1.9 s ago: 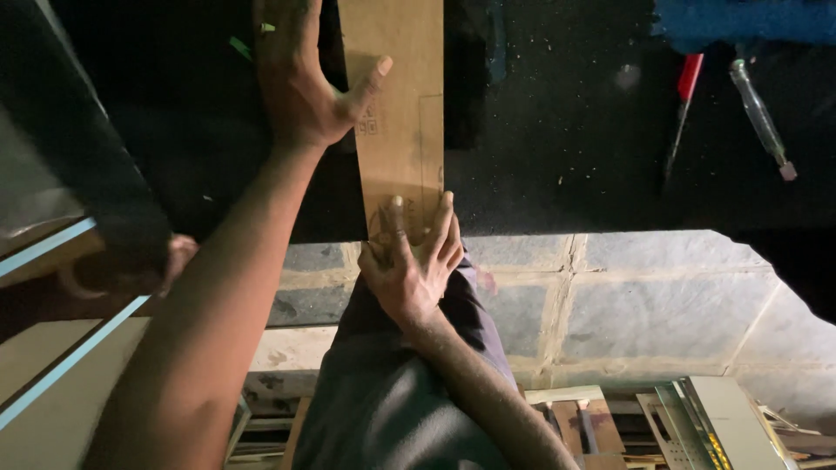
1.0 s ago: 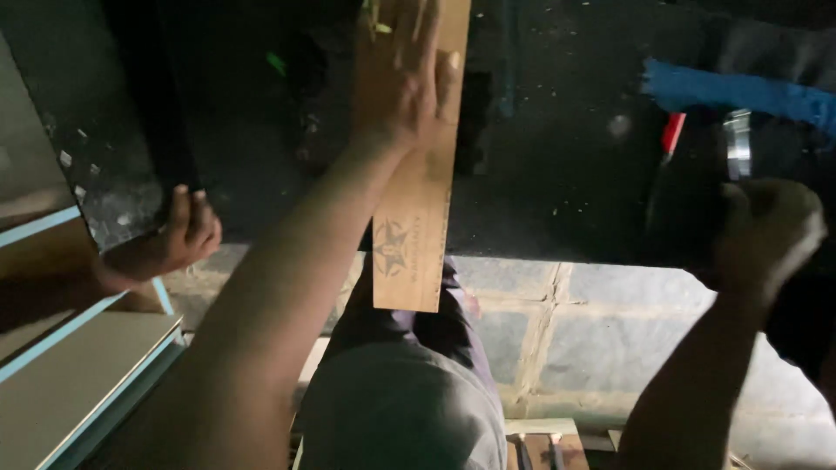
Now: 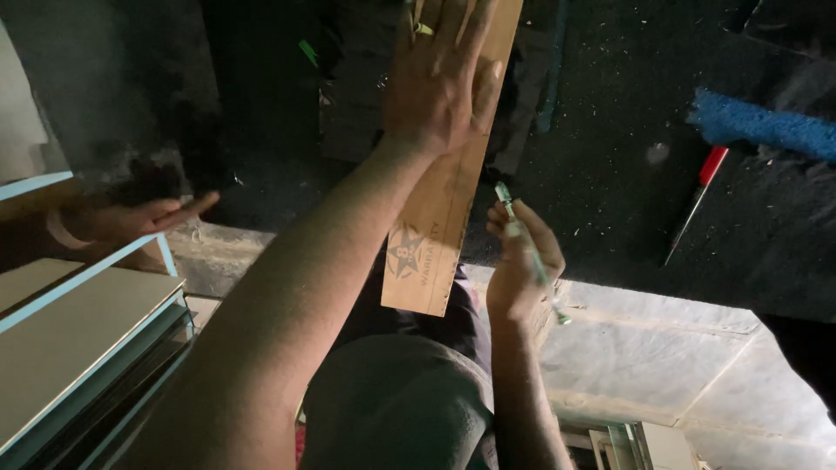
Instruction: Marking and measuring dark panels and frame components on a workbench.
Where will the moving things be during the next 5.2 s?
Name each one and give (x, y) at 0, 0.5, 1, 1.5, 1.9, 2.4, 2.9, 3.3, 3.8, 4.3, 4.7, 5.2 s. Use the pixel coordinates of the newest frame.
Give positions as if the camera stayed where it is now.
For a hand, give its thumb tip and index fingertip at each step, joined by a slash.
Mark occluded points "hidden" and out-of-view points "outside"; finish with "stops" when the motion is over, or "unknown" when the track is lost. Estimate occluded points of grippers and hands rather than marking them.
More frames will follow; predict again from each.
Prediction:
pen-shaped glass cutter: (530, 253) (484, 251) (488, 239) (527, 112) (543, 104) (526, 89) (518, 104) (520, 105) (535, 100) (531, 95) (529, 113) (517, 154)
left hand: (495, 58)/outside (495, 58)/outside (492, 63)/outside (499, 65)/outside (497, 68)/outside (487, 75)/outside (497, 73)/(484, 2) (496, 80)/(480, 5) (498, 81)/(484, 8) (500, 76)/(486, 5) (498, 68)/(485, 6) (489, 65)/(488, 5)
right hand: (520, 226)/(516, 205) (468, 222)/(476, 203) (478, 207)/(510, 194) (514, 78)/(567, 52) (525, 52)/(527, 55) (527, 55)/(538, 40) (519, 70)/(531, 57) (524, 74)/(528, 61) (530, 74)/(533, 61) (532, 70)/(535, 62) (525, 82)/(529, 82) (516, 125)/(519, 116)

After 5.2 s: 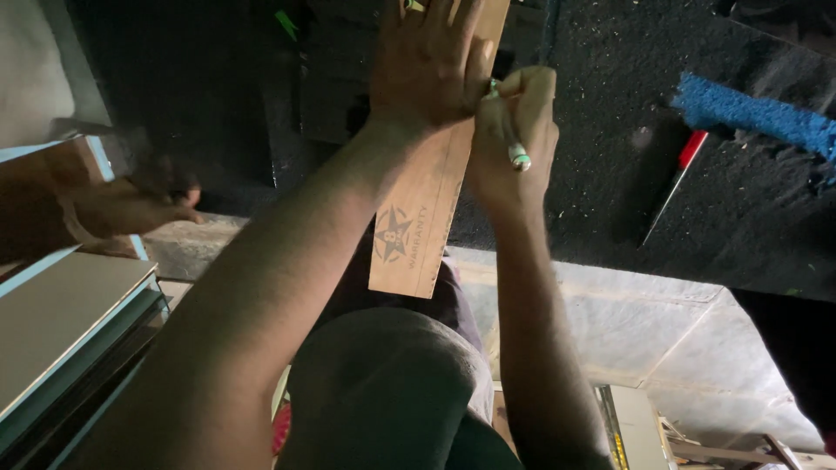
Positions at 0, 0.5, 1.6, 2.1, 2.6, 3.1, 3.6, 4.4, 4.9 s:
long wooden straightedge: (438, 98) (436, 97) hidden hidden (438, 100) (443, 95) (435, 87) (415, 67) (343, 61)
pen-shaped glass cutter: (508, 131) (492, 166) (487, 190) (484, 185) (485, 178) (572, 238) (636, 148) (734, 152) (734, 152)
right hand: (507, 102)/(510, 91) (488, 139)/(495, 131) (479, 162)/(483, 159) (479, 159)/(481, 157) (481, 157)/(488, 153) (540, 203)/(539, 211) (630, 179)/(623, 156) (378, 271)/(385, 252) (410, 220)/(441, 202)

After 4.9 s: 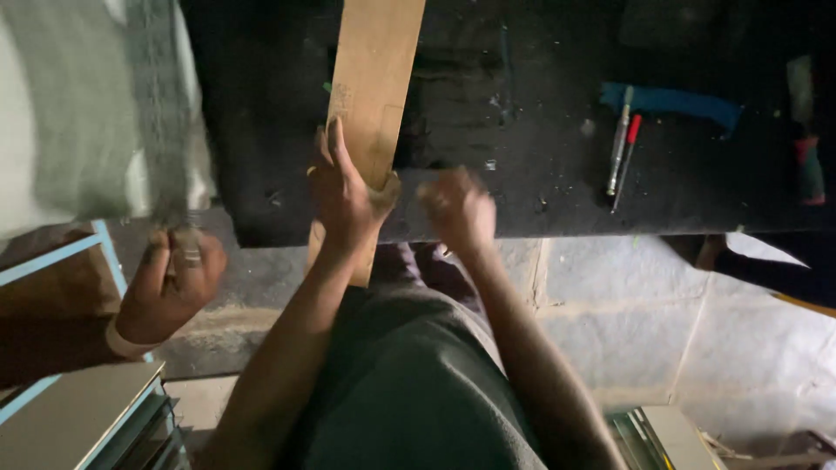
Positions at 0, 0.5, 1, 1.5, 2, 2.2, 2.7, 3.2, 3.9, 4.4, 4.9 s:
long wooden straightedge: (368, 104) (373, 122) (381, 91) (436, 47) stops
pen-shaped glass cutter: (620, 140) (620, 140) (620, 140) (620, 140) (620, 140) (620, 140) (639, 128) (623, 138) (527, 262) (531, 239) (548, 244)
dark square glass pane: (431, 111) (437, 125) (469, 175) (531, 181) (541, 178) (536, 181) (539, 186) (544, 180) (530, 202) stops
left hand: (394, 170)/(331, 118) (392, 178)/(339, 123) (395, 175)/(347, 122) (464, 194)/(448, 126) (516, 194)/(503, 126) (519, 200)/(500, 136) (491, 198)/(498, 126) (534, 194)/(525, 121) (524, 242)/(550, 166) (535, 253)/(547, 159) (513, 254)/(560, 168)
right hand: (418, 194)/(435, 183) (418, 163)/(435, 63) (468, 210)/(492, 121) (641, 189)/(661, 179) (626, 176)/(650, 172) (642, 177)/(659, 169) (639, 157)/(656, 160) (641, 162)/(648, 162) (550, 270)/(547, 265) (551, 243)/(538, 244) (566, 248)/(556, 246)

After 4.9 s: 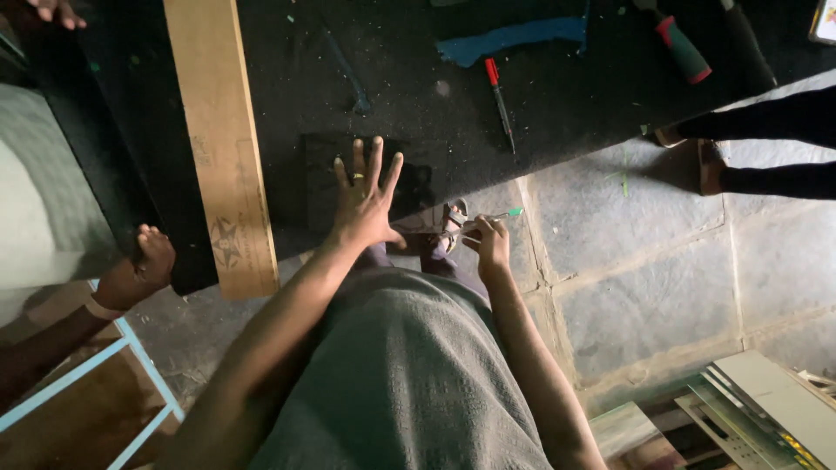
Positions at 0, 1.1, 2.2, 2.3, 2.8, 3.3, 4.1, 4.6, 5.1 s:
pen-shaped glass cutter: (481, 221) (464, 208) (464, 199) (464, 199) (448, 192) (450, 195) (472, 201) stops
dark square glass pane: (370, 187) (374, 167) (364, 168) (366, 167) (363, 158) (360, 166) (374, 160) stops
left hand: (407, 241)/(394, 148) (419, 189)/(379, 129) (400, 191)/(371, 111) (398, 192)/(373, 113) (395, 196)/(376, 117) (393, 194)/(376, 118) (375, 151)/(325, 140) stops
right hand: (480, 215)/(473, 219) (459, 208)/(466, 202) (461, 202)/(467, 199) (460, 202)/(467, 200) (447, 195)/(452, 191) (447, 196)/(450, 189) (424, 93)/(429, 88) (415, 99)/(427, 77) (417, 97)/(418, 87)

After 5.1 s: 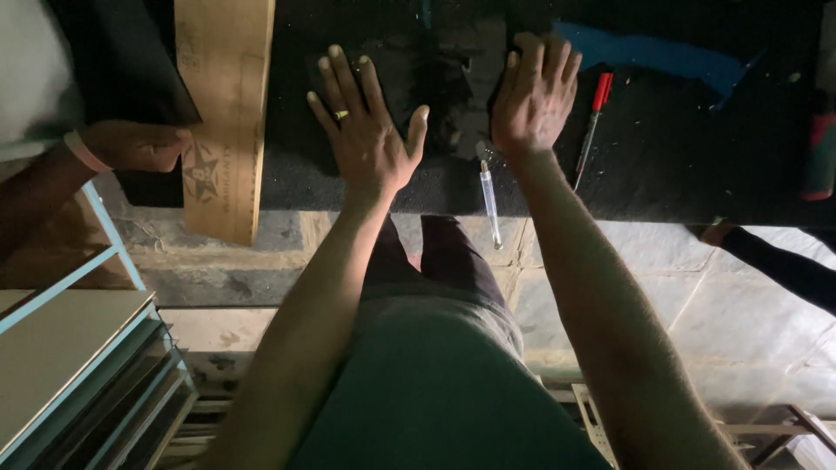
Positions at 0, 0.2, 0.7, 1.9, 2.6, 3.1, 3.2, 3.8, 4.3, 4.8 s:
long wooden straightedge: (223, 78) (223, 78) (223, 78) (223, 78) (223, 78) outside outside outside stops
pen-shaped glass cutter: (490, 200) (490, 200) (490, 200) (490, 200) (490, 200) (490, 200) (490, 200) (490, 200) (526, 174) (590, 136)
narrow glass strip: hidden hidden (489, 49) (523, 102) (628, 215) (565, 245) hidden hidden hidden hidden
left hand: (423, 105)/(359, 61) (426, 93)/(359, 53) (434, 77)/(352, 43) (366, 206)/(312, 166) (349, 224)/(302, 191) (344, 216)/(309, 185) (338, 221)/(303, 193) (309, 272)/(270, 255) (327, 238)/(281, 224) (357, 212)/(316, 190)
right hand: (517, 52)/(526, 35) (515, 48)/(524, 34) (511, 53)/(520, 34) (508, 136)/(555, 113) (633, 238)/(648, 220) (574, 271)/(571, 265) (569, 232)/(571, 220) (570, 211)/(559, 217) (527, 227)/(556, 212) (584, 177)/(592, 180)

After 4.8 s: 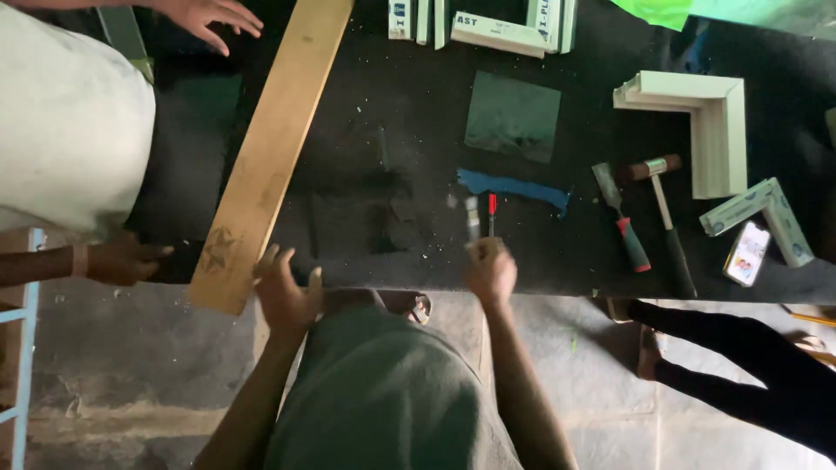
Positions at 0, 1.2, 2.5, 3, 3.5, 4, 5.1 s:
long wooden straightedge: (276, 131) (273, 121) (271, 109) (246, 99) (231, 87) (229, 86) (249, 66)
pen-shaped glass cutter: (473, 228) (533, 206) stops
red-capped marker pen: (492, 219) (485, 215) (505, 211) (509, 212) (509, 210) (511, 210) (601, 239)
left hand: (314, 273)/(285, 254) (296, 195)/(265, 187) (285, 146)/(235, 143) (267, 134)/(213, 133) (244, 116)/(185, 125) (180, 179)/(116, 180) (340, 211)/(285, 173)
right hand: (471, 246)/(478, 250) (475, 216)/(485, 208) (498, 206)/(506, 205) (499, 208)/(508, 208) (499, 207)/(507, 207) (501, 205)/(509, 206) (597, 235)/(603, 232)

